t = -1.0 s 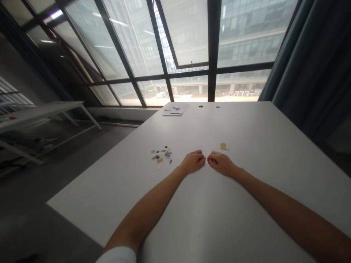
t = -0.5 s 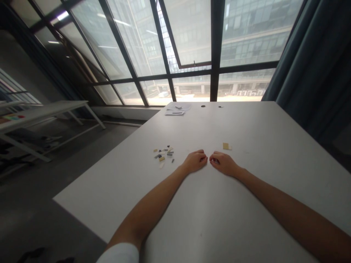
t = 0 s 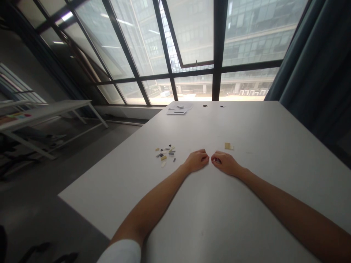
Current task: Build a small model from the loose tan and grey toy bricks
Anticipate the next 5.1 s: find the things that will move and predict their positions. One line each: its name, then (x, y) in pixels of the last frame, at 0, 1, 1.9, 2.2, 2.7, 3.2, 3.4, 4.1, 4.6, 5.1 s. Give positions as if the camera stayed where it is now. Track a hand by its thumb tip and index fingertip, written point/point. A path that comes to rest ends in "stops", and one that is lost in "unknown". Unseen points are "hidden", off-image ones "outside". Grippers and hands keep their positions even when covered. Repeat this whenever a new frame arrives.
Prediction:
small grey toy brick: (172, 151) hidden (173, 151) (177, 146) (205, 150) (210, 153) stops
left hand: (208, 158)/(206, 163) (178, 146)/(177, 146) (171, 153)/(172, 151) (176, 148)/(175, 148) (206, 152)/(202, 152) (211, 156)/(206, 157) (210, 153)/(209, 151) (209, 158)/(211, 151) stops
right hand: (213, 161)/(213, 162) (214, 161)/(213, 163) (214, 161)/(213, 163) (214, 161)/(213, 163) (212, 157)/(211, 151) stops

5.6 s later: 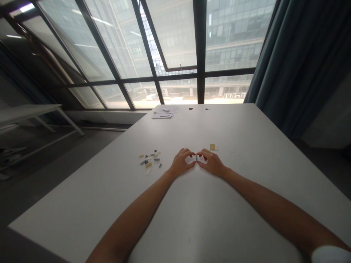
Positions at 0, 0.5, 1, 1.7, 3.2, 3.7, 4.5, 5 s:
small grey toy brick: (196, 158) (196, 158) (196, 158) (209, 139) (220, 147) stops
right hand: (200, 162)/(197, 157) (200, 161)/(197, 157) (200, 161)/(197, 157) (211, 143)/(210, 138) (223, 149)/(221, 148) stops

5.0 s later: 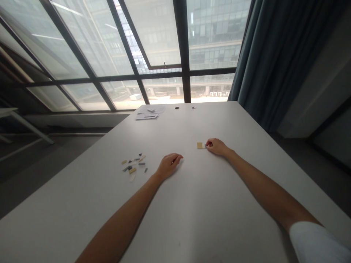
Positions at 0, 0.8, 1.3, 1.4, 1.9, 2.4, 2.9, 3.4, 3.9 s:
left hand: (180, 157)/(182, 159) (181, 159)/(183, 159) (181, 162)/(184, 161) (181, 162)/(184, 161) (181, 162)/(184, 161) (181, 162)/(184, 161) (181, 163)/(184, 161) (180, 160)/(183, 159) (153, 148)/(155, 146)
right hand: (209, 148)/(207, 147) (191, 157)/(188, 156) (189, 163)/(188, 163) stops

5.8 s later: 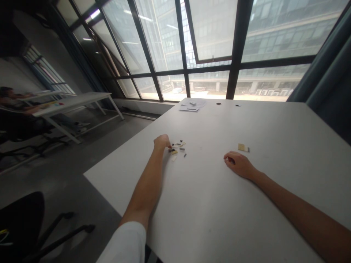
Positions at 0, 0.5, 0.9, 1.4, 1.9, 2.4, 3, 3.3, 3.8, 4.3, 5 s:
small white toy brick: hidden hidden (200, 138) (224, 154) stops
left hand: (172, 150)/(168, 143) (171, 148)/(168, 142) (200, 138)/(197, 140) (226, 153)/(222, 155) (222, 152)/(221, 148) (221, 157)/(223, 151) stops
right hand: (227, 160)/(225, 161) (227, 160)/(225, 161) (227, 160)/(225, 160) (224, 159)/(224, 153) stops

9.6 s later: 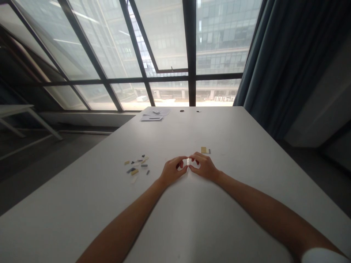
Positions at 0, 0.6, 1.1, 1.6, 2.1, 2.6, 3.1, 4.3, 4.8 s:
small white toy brick: (188, 161) (188, 161) (189, 161) (189, 162) (195, 151) (212, 145) (212, 151) stops
right hand: (191, 166)/(189, 160) (191, 165)/(188, 159) (191, 165)/(189, 159) (192, 166)/(190, 160) (197, 155)/(195, 149) (213, 147)/(212, 143) (214, 152)/(213, 149) stops

